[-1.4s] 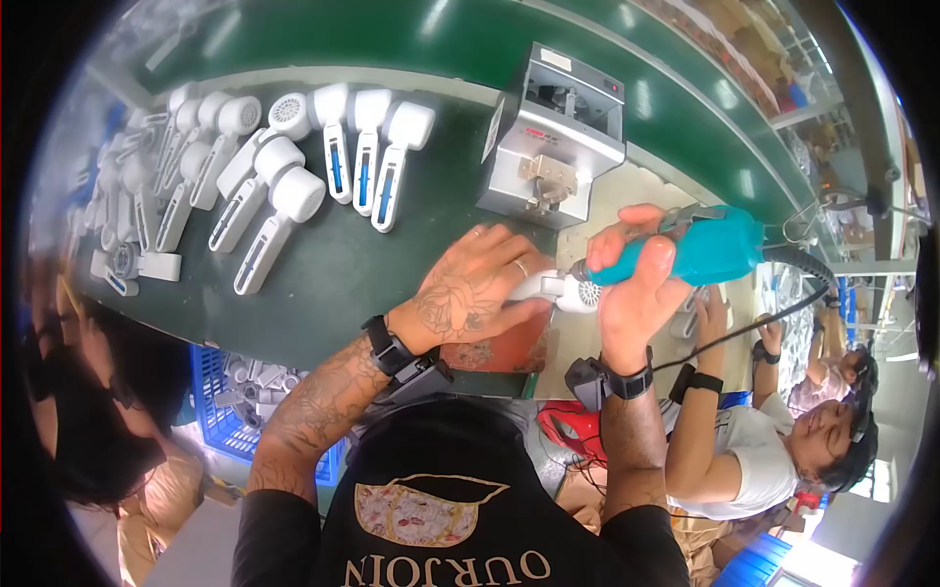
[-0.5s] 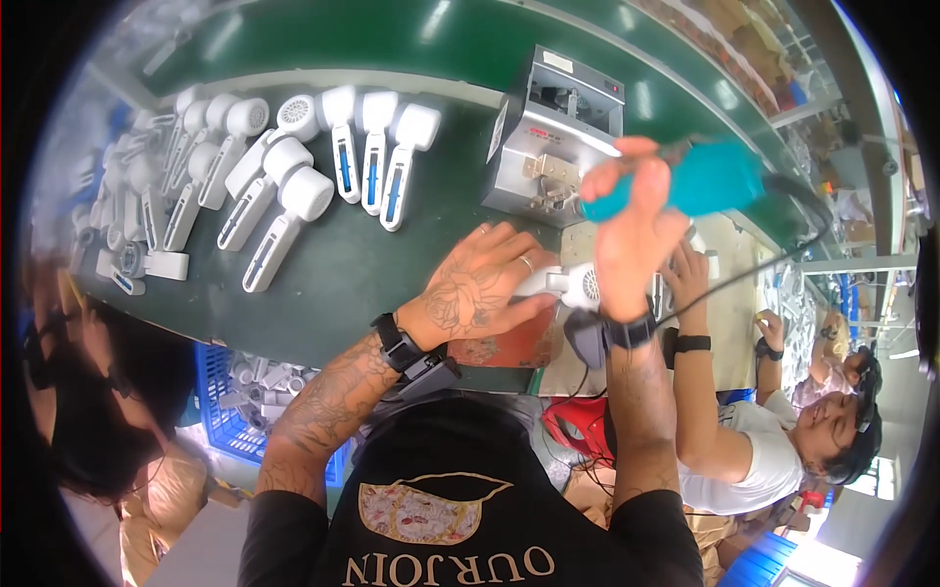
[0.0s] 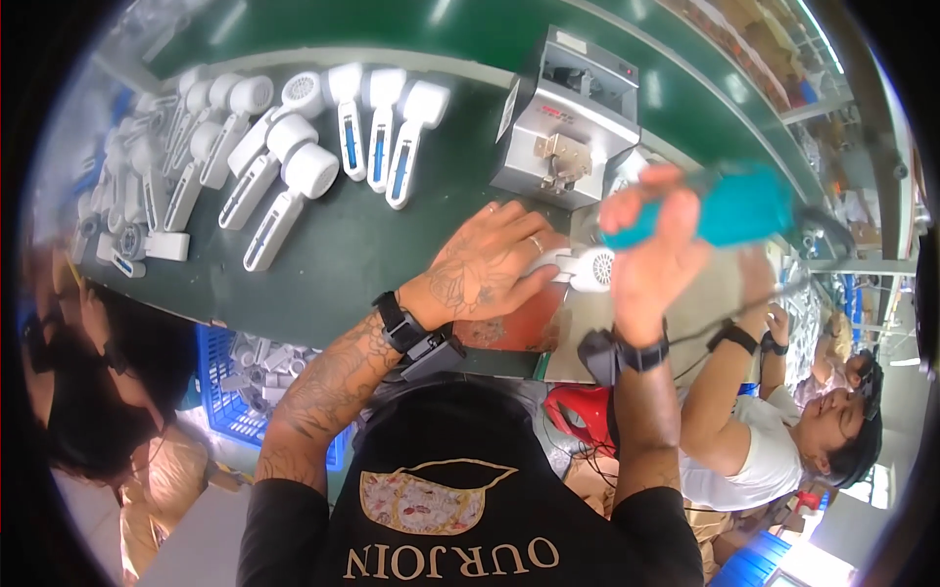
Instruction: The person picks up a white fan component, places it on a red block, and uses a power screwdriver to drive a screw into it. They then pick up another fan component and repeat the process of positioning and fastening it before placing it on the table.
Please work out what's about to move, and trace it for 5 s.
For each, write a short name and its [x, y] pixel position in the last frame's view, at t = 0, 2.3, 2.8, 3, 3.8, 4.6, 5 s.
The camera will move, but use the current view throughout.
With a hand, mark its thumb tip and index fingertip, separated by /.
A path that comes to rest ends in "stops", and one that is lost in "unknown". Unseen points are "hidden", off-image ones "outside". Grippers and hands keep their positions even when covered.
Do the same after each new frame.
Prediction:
teal power screwdriver: [712, 213] [695, 359] [679, 375] [686, 372] [669, 366] [708, 372] [726, 360]
white handheld fan: hidden [611, 193] [611, 193] [611, 193] [611, 193] [633, 170] [639, 167]
left hand: [546, 272]/[560, 243] [356, 480]/[411, 452] unknown
right hand: [684, 191]/[640, 180] [698, 369]/[669, 321] [671, 376]/[647, 334] [679, 372]/[650, 331] [681, 364]/[649, 324] [705, 391]/[671, 328] [718, 381]/[684, 319]

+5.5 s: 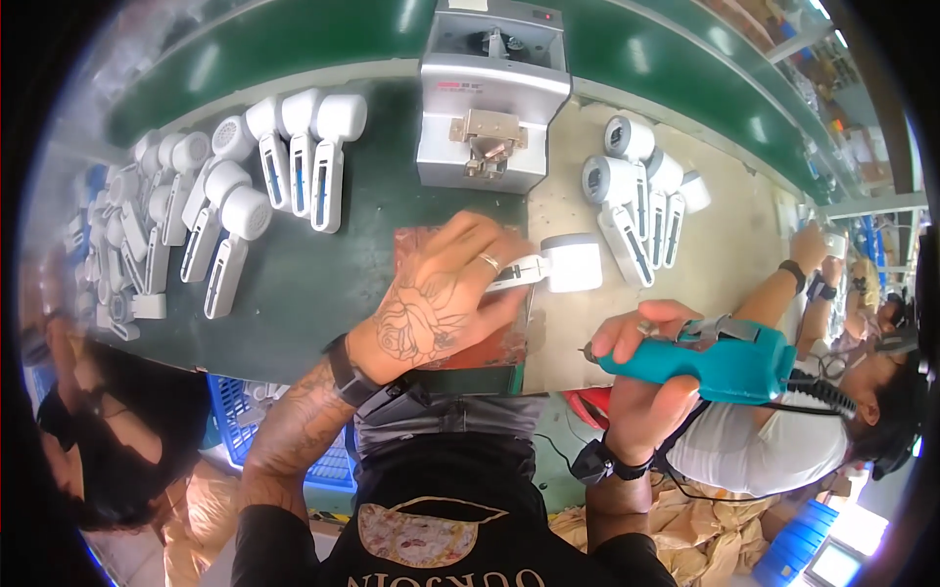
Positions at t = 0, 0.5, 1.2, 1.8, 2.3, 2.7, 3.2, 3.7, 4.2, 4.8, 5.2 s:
teal power screwdriver: [702, 362] [688, 150] [661, 163] [635, 189] [618, 66] [631, 118] [659, 239] [663, 252] [653, 233] [688, 417] [684, 402]
white handheld fan: [543, 267] [525, 287] [523, 263] [520, 265] [514, 261] [511, 263] [514, 260] [517, 263] [513, 257] [181, 183] [165, 170]
left hand: [513, 286]/[527, 250] [503, 304]/[516, 261] [503, 288]/[508, 239] [506, 287]/[510, 241] [497, 281]/[501, 239] [491, 277]/[500, 240] [492, 277]/[505, 241] [492, 279]/[505, 241] [496, 270]/[504, 232] [199, 227]/[183, 209] [194, 171]/[175, 149]
right hand: [699, 397]/[646, 304] [678, 128]/[598, 91] [604, 146]/[560, 133] [587, 184]/[562, 188] [554, 48]/[530, 65] [580, 105]/[541, 114] [625, 249]/[578, 205] [644, 260]/[584, 212] [586, 238]/[568, 220] [705, 433]/[651, 375] [673, 436]/[632, 362]

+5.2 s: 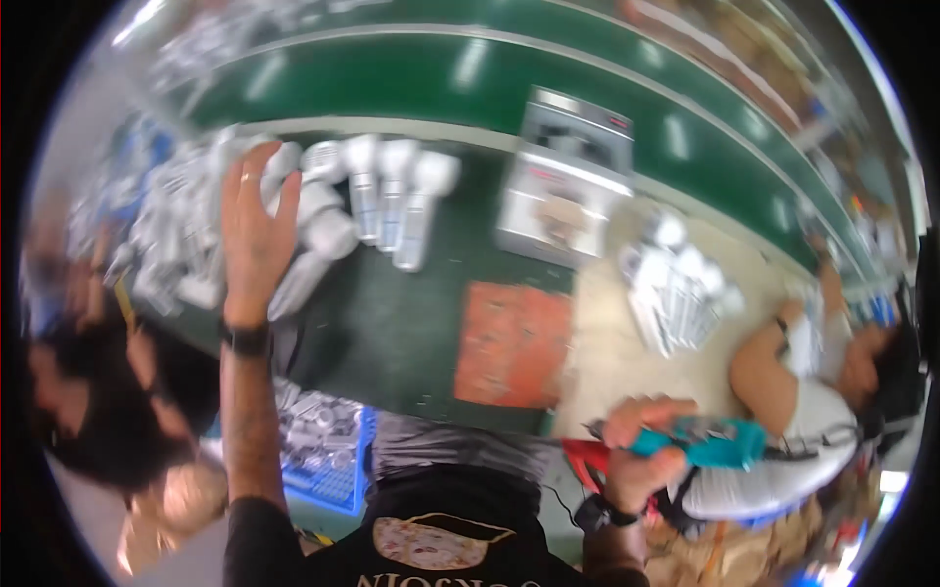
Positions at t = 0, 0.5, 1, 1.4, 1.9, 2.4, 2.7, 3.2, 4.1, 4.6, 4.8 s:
teal power screwdriver: [690, 440] [703, 469] [681, 390] [686, 368] [719, 276] [651, 188] [690, 286] [674, 292] [691, 249] [681, 244] [680, 243]
white handheld fan: [646, 301] [646, 288] [626, 336] [588, 342] [575, 336] [565, 327] [574, 331] [564, 324] [569, 333] stops
left hand: [305, 181]/[292, 153] [654, 346]/[667, 313] [583, 351]/[609, 312] [563, 354]/[565, 327] [559, 342]/[561, 313] [551, 351]/[562, 312] [555, 349]/[566, 311] [557, 342]/[566, 305] [558, 338]/[563, 304] [564, 340]/[568, 286] [558, 347]/[566, 304]
right hand: [682, 461]/[652, 411] [679, 487]/[665, 434] [663, 399]/[645, 359] [671, 364]/[652, 327] [740, 263]/[675, 230] [619, 176]/[597, 181] [677, 277]/[630, 247] [640, 291]/[620, 276] [691, 231]/[657, 216] [676, 228]/[645, 214] [672, 228]/[646, 213]

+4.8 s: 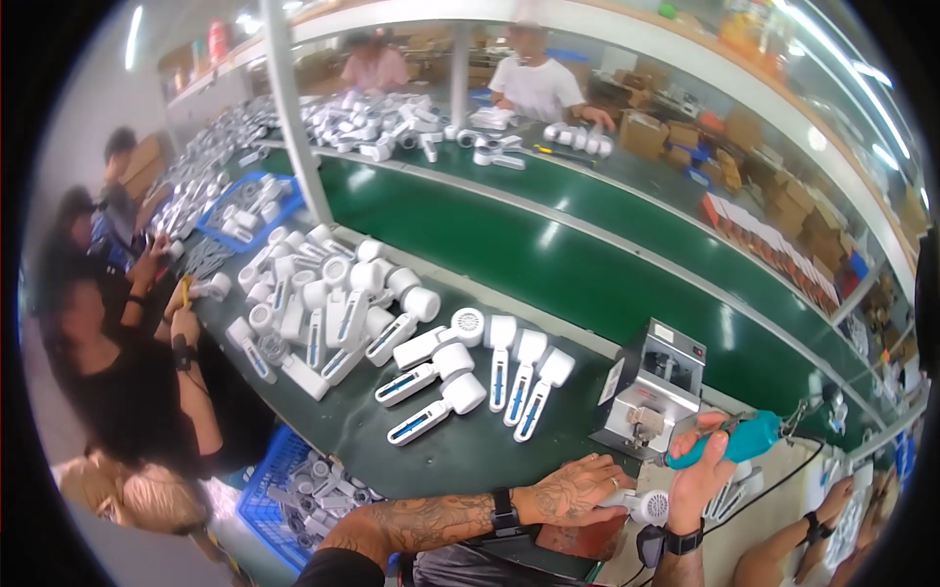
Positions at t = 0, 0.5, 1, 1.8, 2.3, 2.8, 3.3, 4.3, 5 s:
teal power screwdriver: [726, 442] [731, 434] [738, 440] [717, 413] [730, 423] [732, 403] [723, 435] [711, 496] [706, 567]
white handheld fan: [632, 502] [625, 499] [627, 500] [630, 495] [635, 505] [637, 495] [631, 497] [628, 495] [390, 313]
left hand: [620, 511]/[632, 480] [611, 508]/[625, 487] [610, 508]/[624, 486] [618, 504]/[631, 478] [621, 510]/[633, 487] [618, 502]/[631, 481] [616, 502]/[632, 483] [614, 503]/[632, 481] [385, 353]/[380, 333]
right hand: [723, 433]/[706, 420] [718, 430]/[709, 414] [718, 433]/[702, 426] [706, 407]/[691, 398] [722, 411]/[705, 401] [722, 389]/[700, 385] [711, 428]/[687, 425] [693, 497]/[677, 486] [738, 548]/[712, 525]

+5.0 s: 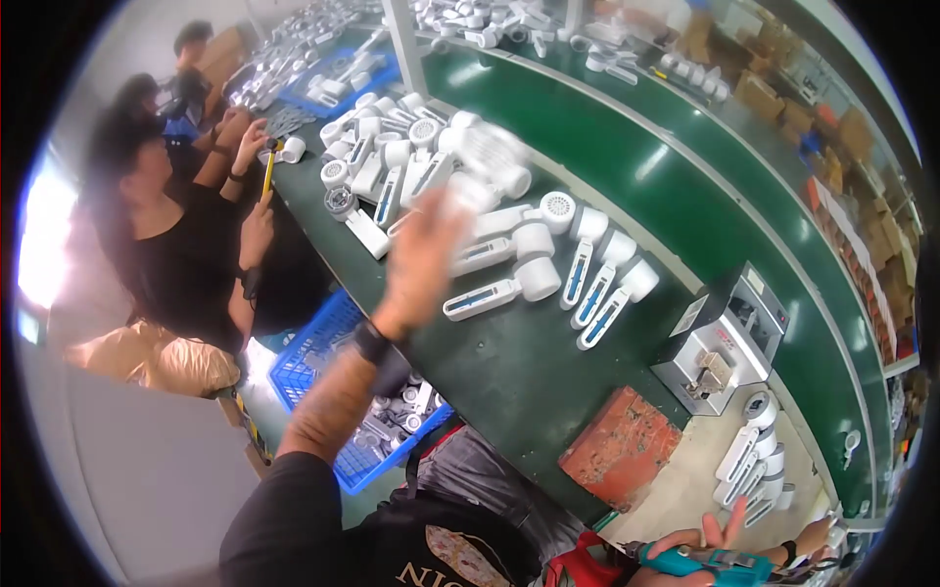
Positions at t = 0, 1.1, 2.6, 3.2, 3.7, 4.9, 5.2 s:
teal power screwdriver: [705, 565] outside [802, 418] [786, 447] [764, 459] [770, 476] [764, 477]
white handheld fan: [748, 433] [744, 425] [671, 457] [671, 453] [666, 458] [669, 453] [672, 449]
left hand: [459, 216]/[457, 196] [752, 451]/[754, 407] [657, 457]/[679, 439] [653, 462]/[674, 437] [650, 464]/[672, 440] [657, 450]/[672, 436] [658, 450]/[672, 435]
right hand: [743, 557]/[729, 519] outside/[673, 550] [799, 397]/[777, 382] [775, 425]/[755, 407] [752, 441]/[734, 430] [769, 469]/[749, 437] [758, 477]/[741, 443]

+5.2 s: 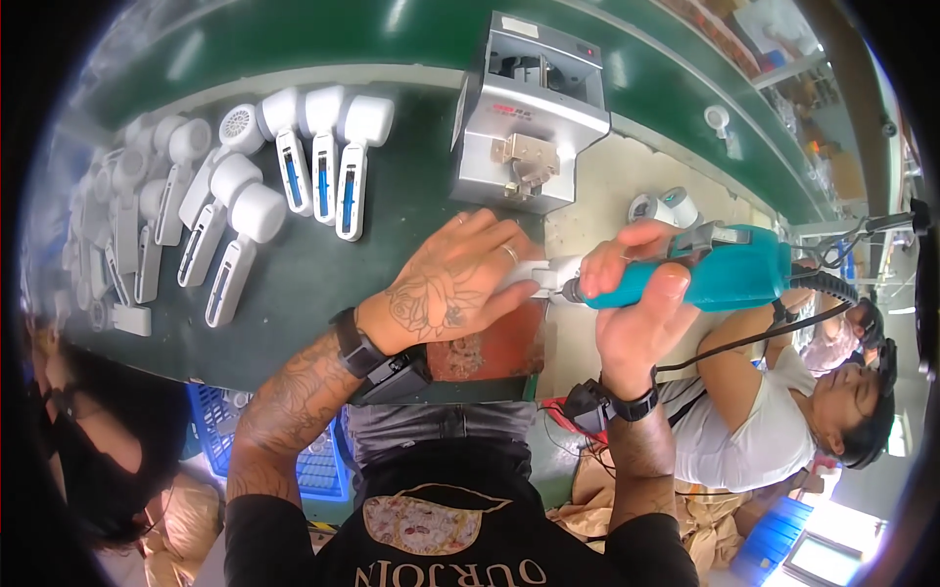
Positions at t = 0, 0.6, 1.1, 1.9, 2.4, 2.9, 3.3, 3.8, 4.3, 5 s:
teal power screwdriver: [690, 273] [662, 288] [657, 426] [683, 424] [681, 429] [696, 383] [742, 258] [632, 131] [683, 239] [690, 182]
white handheld fan: [543, 274] [535, 292] [166, 162] hidden hidden hidden hidden hidden hidden hidden
white handheld fan: hidden hidden hidden [666, 240] [633, 221] [568, 296] [553, 303] [531, 280] [541, 286] [543, 284]
left hand: [525, 289]/[531, 261] [520, 307]/[537, 274] [176, 249]/[165, 223] [562, 227]/[544, 199] [640, 245]/[614, 230] [536, 310]/[540, 284] [528, 304]/[545, 274] [524, 301]/[536, 260] stops
right hand: [681, 287]/[626, 233] [625, 286]/[600, 272] [684, 519]/[638, 466] [654, 456]/[628, 392] [650, 462]/[625, 399] [680, 407]/[643, 343] [749, 266]/[670, 222] [589, 119]/[563, 129] [655, 231]/[614, 208] [655, 147]/[612, 140]

